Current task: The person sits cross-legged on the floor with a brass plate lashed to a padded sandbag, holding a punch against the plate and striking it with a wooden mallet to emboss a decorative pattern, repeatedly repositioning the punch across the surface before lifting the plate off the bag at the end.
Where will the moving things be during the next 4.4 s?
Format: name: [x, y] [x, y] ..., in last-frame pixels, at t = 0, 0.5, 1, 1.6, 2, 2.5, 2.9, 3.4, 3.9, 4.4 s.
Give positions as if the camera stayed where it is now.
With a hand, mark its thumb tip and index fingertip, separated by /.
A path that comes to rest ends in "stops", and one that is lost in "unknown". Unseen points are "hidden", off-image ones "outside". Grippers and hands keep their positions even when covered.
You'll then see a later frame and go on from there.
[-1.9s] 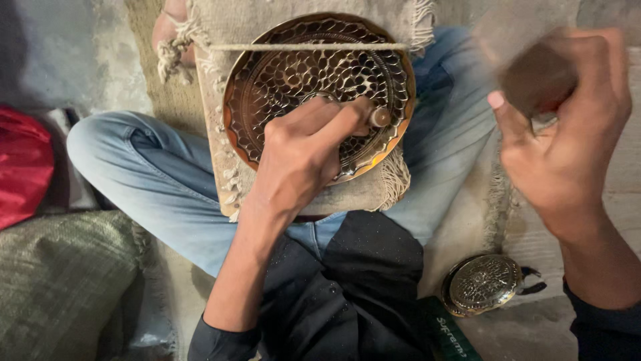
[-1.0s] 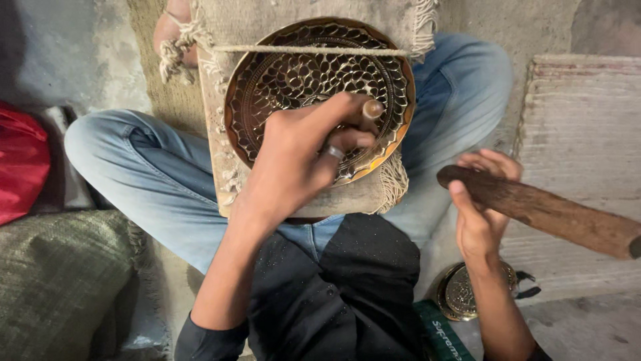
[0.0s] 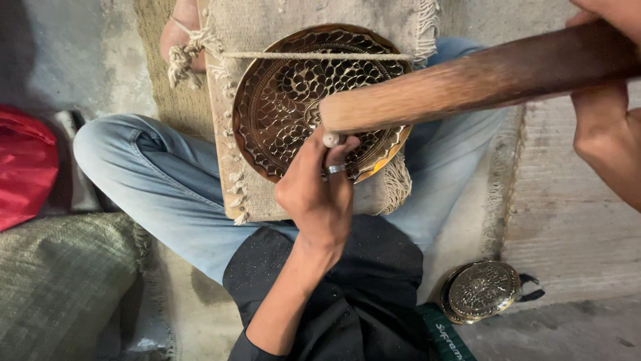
wooden mallet with red tape: [476, 80] [425, 91] [410, 97] [413, 102] [406, 103] [395, 87] [400, 87] [387, 106] [367, 104] [371, 47]
left hand: [336, 140]/[331, 125] [329, 143]/[329, 140] [329, 146]/[331, 138] [329, 146]/[327, 141] [331, 146]/[333, 133] [330, 148]/[330, 134] [334, 142]/[330, 141] [330, 149]/[328, 143] [328, 146]/[328, 132] [325, 147]/[325, 127]
right hand: [564, 80]/[561, 40] [576, 75]/[516, 16] [527, 95]/[495, 37] [519, 83]/[486, 40] [511, 91]/[483, 56] [503, 86]/[492, 55] [489, 95]/[491, 45] [489, 82]/[460, 40] [479, 93]/[436, 42] [493, 77]/[455, 41]

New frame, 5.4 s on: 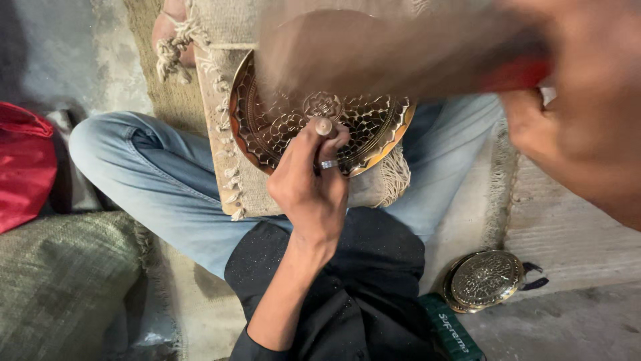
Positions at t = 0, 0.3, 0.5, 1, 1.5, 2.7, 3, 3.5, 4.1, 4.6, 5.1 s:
wooden mallet with red tape: [401, 52] [418, 88] [416, 81] [425, 42] [422, 54] [408, 94] [416, 72] [402, 101] [565, 152] [546, 174] [542, 214]
metal punch: [324, 129] [325, 131] [325, 132] [319, 131] [322, 131] [322, 131] [322, 131] [228, 138] [66, 151] [231, 102] [364, 100]
left hand: [324, 142]/[328, 134] [327, 140]/[330, 128] [327, 139]/[327, 127] [316, 141]/[321, 124] [321, 140]/[321, 120] [322, 143]/[326, 133] [316, 149]/[320, 129] [321, 148]/[328, 138] [98, 135]/[61, 134] [266, 106]/[249, 85] [317, 120]/[352, 94]
right hand: [495, 69]/[480, 21] [522, 65]/[508, 26] [563, 87]/[536, 47] [553, 75]/[546, 21] [538, 85]/[491, 25] [539, 82]/[489, 36] [539, 81]/[491, 42] [538, 99]/[495, 57] [508, 157]/[532, 145] [463, 185]/[490, 168] [446, 193]/[480, 172]

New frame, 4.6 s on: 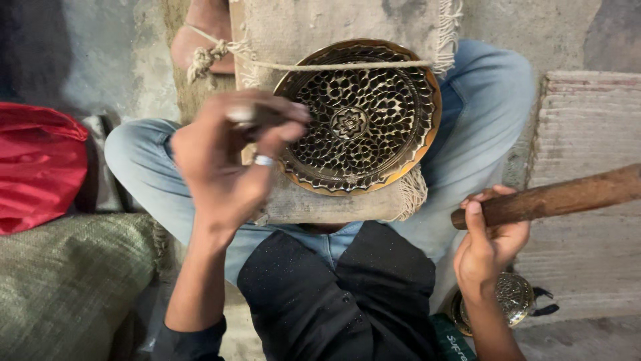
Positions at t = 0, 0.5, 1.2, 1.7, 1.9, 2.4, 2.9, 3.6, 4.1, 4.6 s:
wooden mallet with red tape: [556, 199] [552, 238] [577, 149] [512, 136] [533, 141] [572, 162] [570, 172] [450, 94] [424, 130] [420, 122]
metal punch: [260, 115] [383, 119] [397, 126] [395, 130] [395, 130] [300, 116] [303, 151] [311, 156] hidden hidden
left hand: [292, 120]/[278, 100] [336, 136]/[372, 113] [347, 142]/[377, 113] [346, 141]/[380, 116] [350, 135]/[380, 113] [315, 109]/[326, 90] [306, 167]/[307, 143] [296, 176]/[307, 142] [300, 172]/[308, 149] [300, 172]/[310, 155]
right hand: [473, 205]/[500, 190] [456, 213]/[489, 194] [508, 161]/[569, 146] [500, 162]/[528, 155] [501, 157]/[533, 148] [499, 173]/[540, 159] [514, 185]/[556, 168] [516, 108]/[509, 104] [520, 125]/[495, 104] [519, 132]/[498, 116]

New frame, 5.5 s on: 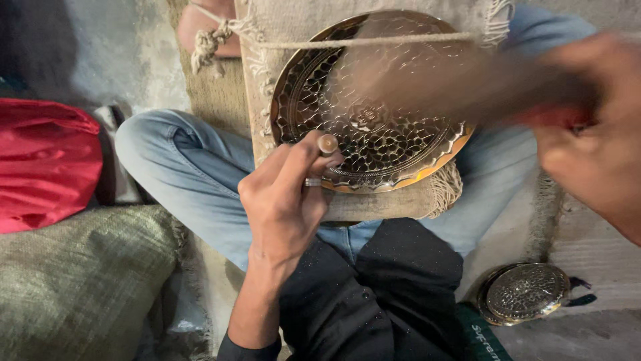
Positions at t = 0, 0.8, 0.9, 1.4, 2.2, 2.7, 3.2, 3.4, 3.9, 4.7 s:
wooden mallet with red tape: [466, 85] [447, 82] [458, 81] [452, 86] [498, 57] [444, 101] [517, 54] [510, 55] [443, 110] [504, 73]
left hand: [309, 171]/[323, 133] [309, 159]/[316, 129] [307, 164]/[317, 131] [305, 170]/[319, 130] [308, 164]/[321, 128] [304, 159]/[317, 119] [304, 164]/[317, 123] [304, 164]/[318, 124] [305, 169]/[320, 131] [303, 163]/[317, 127]
right hand: [539, 114]/[534, 73] [564, 103]/[548, 62] [559, 87]/[529, 66] [553, 126]/[520, 76] [544, 102]/[559, 83] [547, 120]/[567, 82] [535, 110]/[556, 47] [533, 115]/[556, 65] [531, 118]/[525, 89] [536, 131]/[558, 100]

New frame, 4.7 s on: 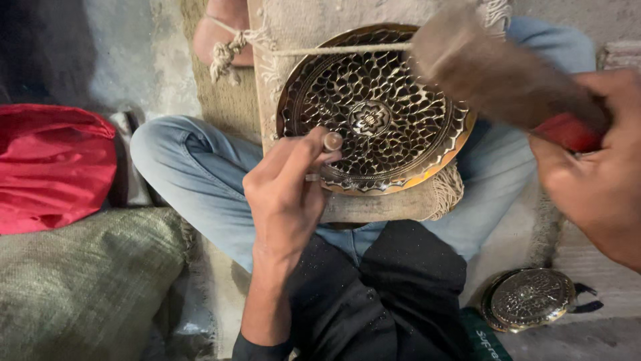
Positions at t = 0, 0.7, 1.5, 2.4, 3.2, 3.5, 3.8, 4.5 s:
wooden mallet with red tape: [506, 80] [449, 117] [462, 102] [438, 118] [464, 110] [494, 99] [482, 100] [442, 126]
metal punch: [332, 142] [329, 134] [331, 137] [328, 131] [332, 132] [345, 128] [338, 128] [331, 123]
left hand: [309, 168]/[323, 132] [306, 165]/[321, 125] [307, 164]/[321, 126] [303, 164]/[324, 121] [298, 163]/[328, 123] [299, 161]/[330, 119] [300, 164]/[329, 119] [296, 163]/[325, 117]
right hand: [538, 137]/[559, 107] [538, 136]/[540, 98] [511, 130]/[529, 101] [524, 144]/[518, 107] [506, 145]/[529, 122] [522, 133]/[556, 110] [525, 133]/[538, 120] [518, 140]/[533, 117]

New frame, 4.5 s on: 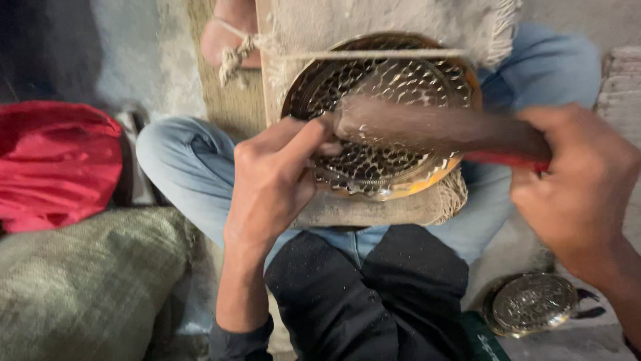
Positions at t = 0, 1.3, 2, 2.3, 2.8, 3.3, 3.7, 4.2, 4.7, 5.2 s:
wooden mallet with red tape: [446, 130] [462, 133] [441, 145] [519, 98] [441, 137] [514, 118] [506, 120] [606, 183] [585, 231] [591, 144]
metal punch: [335, 126] [344, 131] [343, 137] [345, 127] [337, 127] [345, 127] [346, 129] [139, 109] [328, 145] [390, 139]
left hand: [300, 166]/[330, 121] [303, 161]/[334, 123] [299, 165]/[333, 126] [301, 161]/[334, 119] [300, 158]/[333, 118] [298, 154]/[333, 118] [297, 156]/[331, 118] [185, 108]/[165, 94] [316, 167]/[348, 139] [333, 170]/[374, 133]
right hand: [521, 145]/[537, 123] [508, 156]/[529, 132] [505, 168]/[520, 146] [508, 165]/[551, 145] [511, 166]/[533, 137] [510, 158]/[552, 133] [506, 167]/[540, 143] [527, 181]/[572, 161] [529, 206]/[559, 196] [513, 186]/[537, 176]

